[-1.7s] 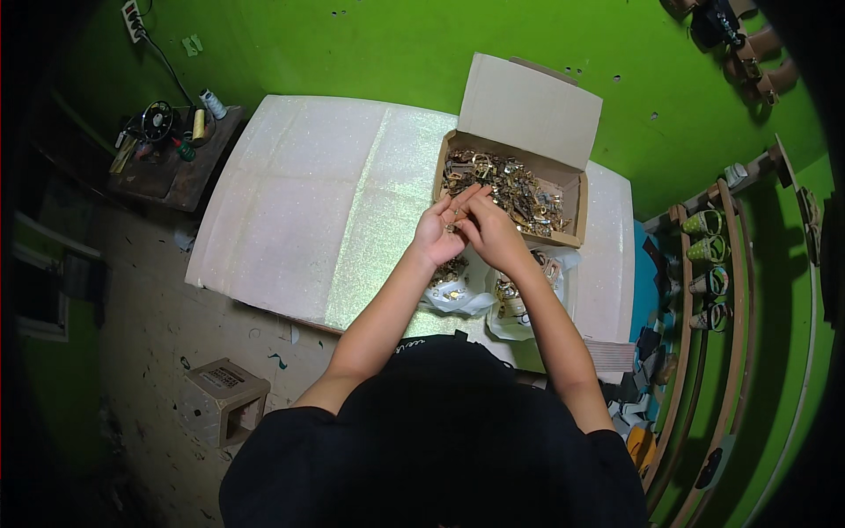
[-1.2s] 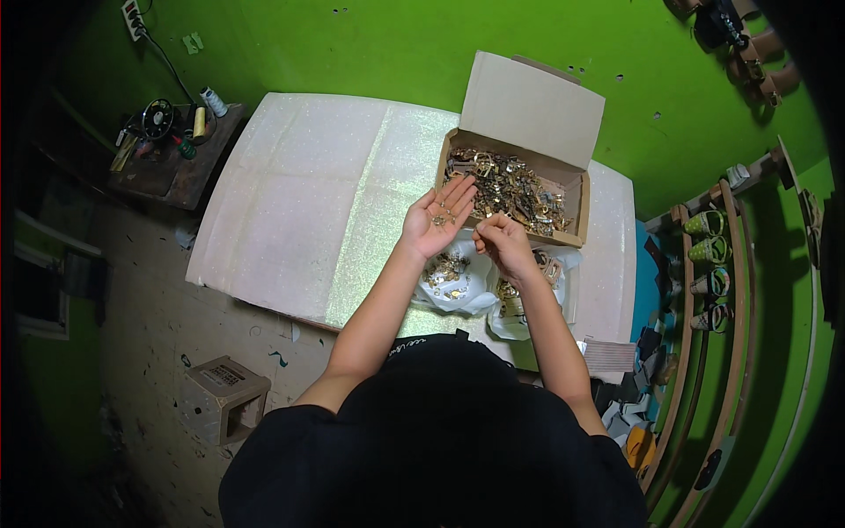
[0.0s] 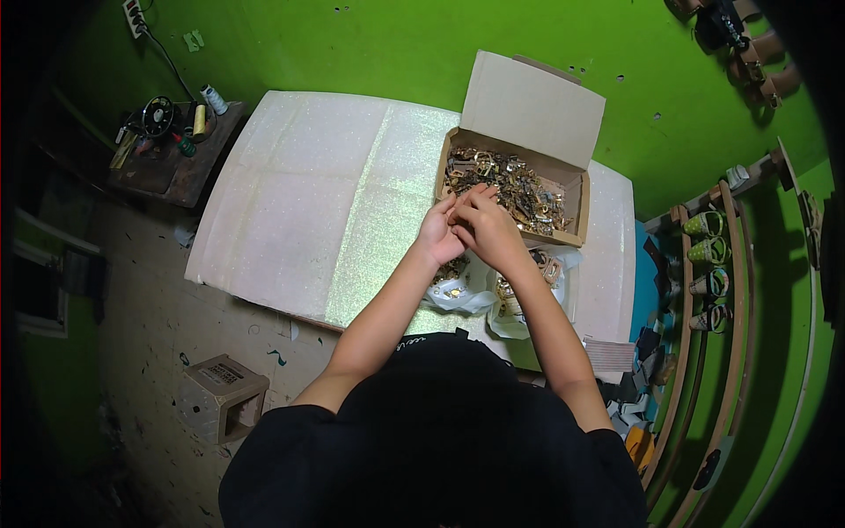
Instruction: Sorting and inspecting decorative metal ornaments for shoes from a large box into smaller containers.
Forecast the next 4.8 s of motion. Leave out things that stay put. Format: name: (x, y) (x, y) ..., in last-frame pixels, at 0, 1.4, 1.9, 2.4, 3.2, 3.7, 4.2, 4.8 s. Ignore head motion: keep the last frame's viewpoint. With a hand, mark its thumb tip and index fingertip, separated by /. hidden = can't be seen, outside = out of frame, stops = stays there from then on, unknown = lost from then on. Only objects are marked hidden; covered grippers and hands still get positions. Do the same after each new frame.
left hand: (457, 191)/(485, 185) (445, 190)/(474, 180) (434, 186)/(460, 174) (440, 188)/(467, 176) (448, 188)/(476, 180) (442, 186)/(469, 177) unknown
right hand: (458, 229)/(460, 220) (480, 213)/(481, 212) (476, 241)/(476, 246) (480, 250)/(471, 247) (481, 230)/(486, 224) (479, 246)/(482, 243) (484, 247)/(483, 241) (477, 228)/(482, 220)

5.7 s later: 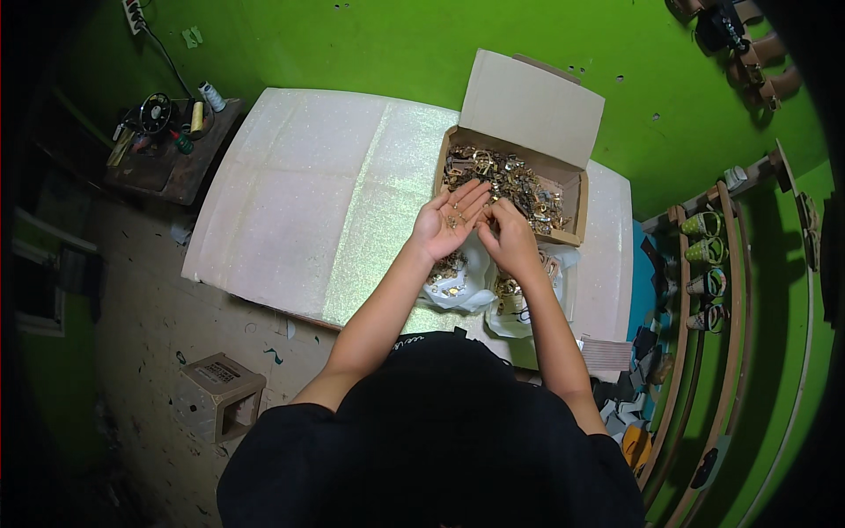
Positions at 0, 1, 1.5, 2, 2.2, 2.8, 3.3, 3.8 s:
right hand: (484, 225)/(489, 222) (471, 222)/(477, 213) (489, 211)/(490, 212) (500, 212)/(492, 203) (502, 213)/(489, 204) (503, 210)/(488, 204) (497, 213)/(484, 206) (504, 211)/(489, 206)

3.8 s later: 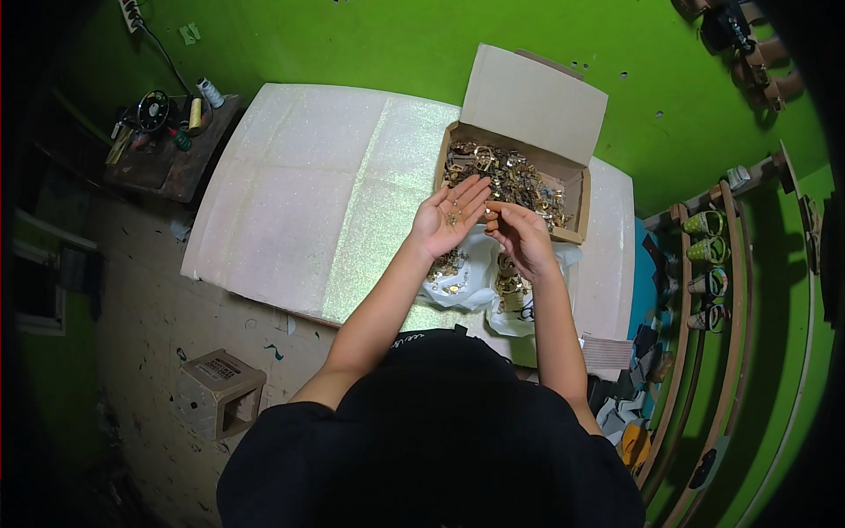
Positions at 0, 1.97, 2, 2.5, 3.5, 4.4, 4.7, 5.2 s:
right hand: (506, 209)/(490, 203) (491, 234)/(493, 232) (489, 240)/(490, 238) (480, 230)/(481, 220) (473, 223)/(476, 219) (481, 238)/(480, 238) (479, 239)/(478, 234) (467, 229)/(472, 222)

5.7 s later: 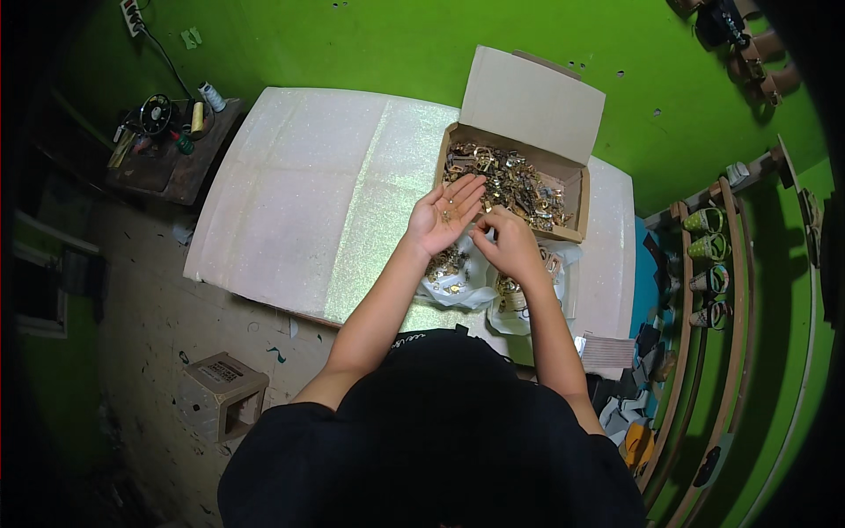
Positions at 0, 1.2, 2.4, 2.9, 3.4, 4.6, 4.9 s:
right hand: (476, 235)/(484, 231) (468, 209)/(472, 203) (470, 202)/(474, 196) (475, 211)/(480, 204) (474, 206)/(478, 199) (479, 212)/(477, 210) (481, 236)/(482, 237)

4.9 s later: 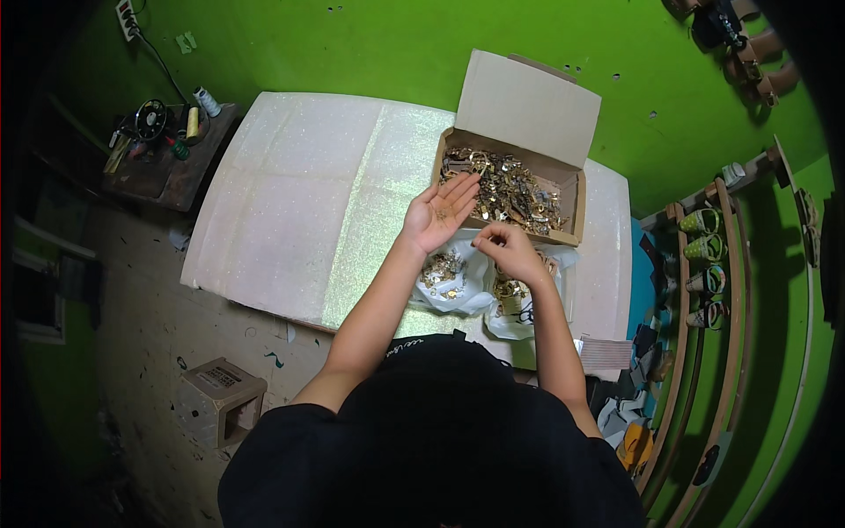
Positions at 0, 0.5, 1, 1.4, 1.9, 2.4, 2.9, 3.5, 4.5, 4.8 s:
rose-gold chain-link buckle: hidden hidden hidden hidden (478, 181) (529, 192) hidden hidden hidden hidden
small rectangular gold ornament: hidden hidden hidden hidden hidden hidden (490, 190) (466, 190) stops
left hand: (437, 182)/(467, 174) (472, 142)/(491, 150) (465, 182)/(486, 155) (462, 182)/(480, 167) (474, 173)/(479, 162) (474, 204)/(480, 185) (488, 160)/(510, 172) (468, 166)/(479, 168) unknown
right hand: (477, 242)/(478, 244) (487, 238)/(485, 238) (519, 190)/(519, 191) (479, 206)/(478, 196) (486, 176)/(487, 178) (533, 181)/(530, 184) (510, 181)/(508, 169) (485, 225)/(513, 175) (542, 196)/(537, 190) (525, 201)/(539, 198)

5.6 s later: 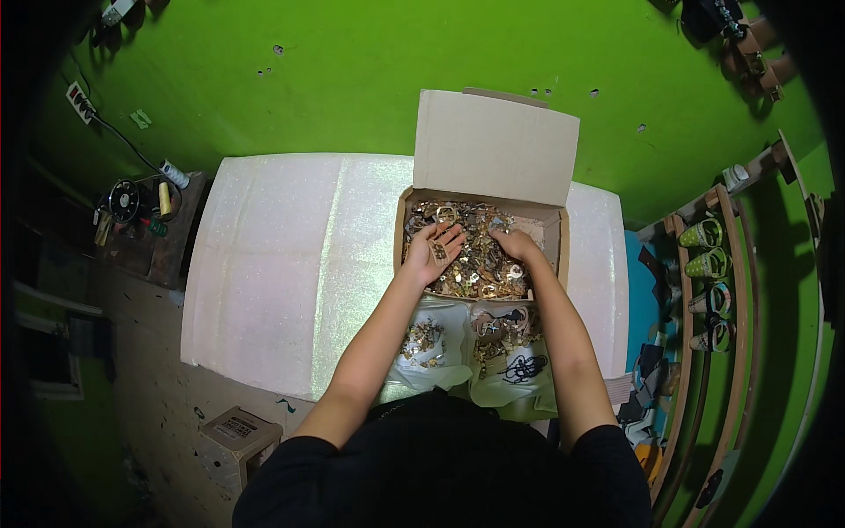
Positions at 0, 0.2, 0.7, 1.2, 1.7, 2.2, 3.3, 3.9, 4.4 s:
handful of gold and silver buckles: hidden hidden (501, 235) (476, 223) (460, 234) (435, 233) (442, 235) (450, 240) (451, 243)
left hand: (435, 225)/(447, 224) (435, 225)/(448, 223) (436, 225)/(449, 224) (454, 206)/(479, 210) (448, 213)/(473, 211) (419, 214)/(444, 213) (431, 220)/(455, 214) (449, 222)/(468, 217) (451, 222)/(468, 208)
right hand: (488, 231)/(507, 240) (482, 232)/(501, 241) (485, 243)/(491, 244) (480, 230)/(479, 225) (495, 215)/(482, 209) (516, 242)/(519, 228) (507, 241)/(509, 241) (455, 239)/(457, 232) (459, 235)/(446, 233)

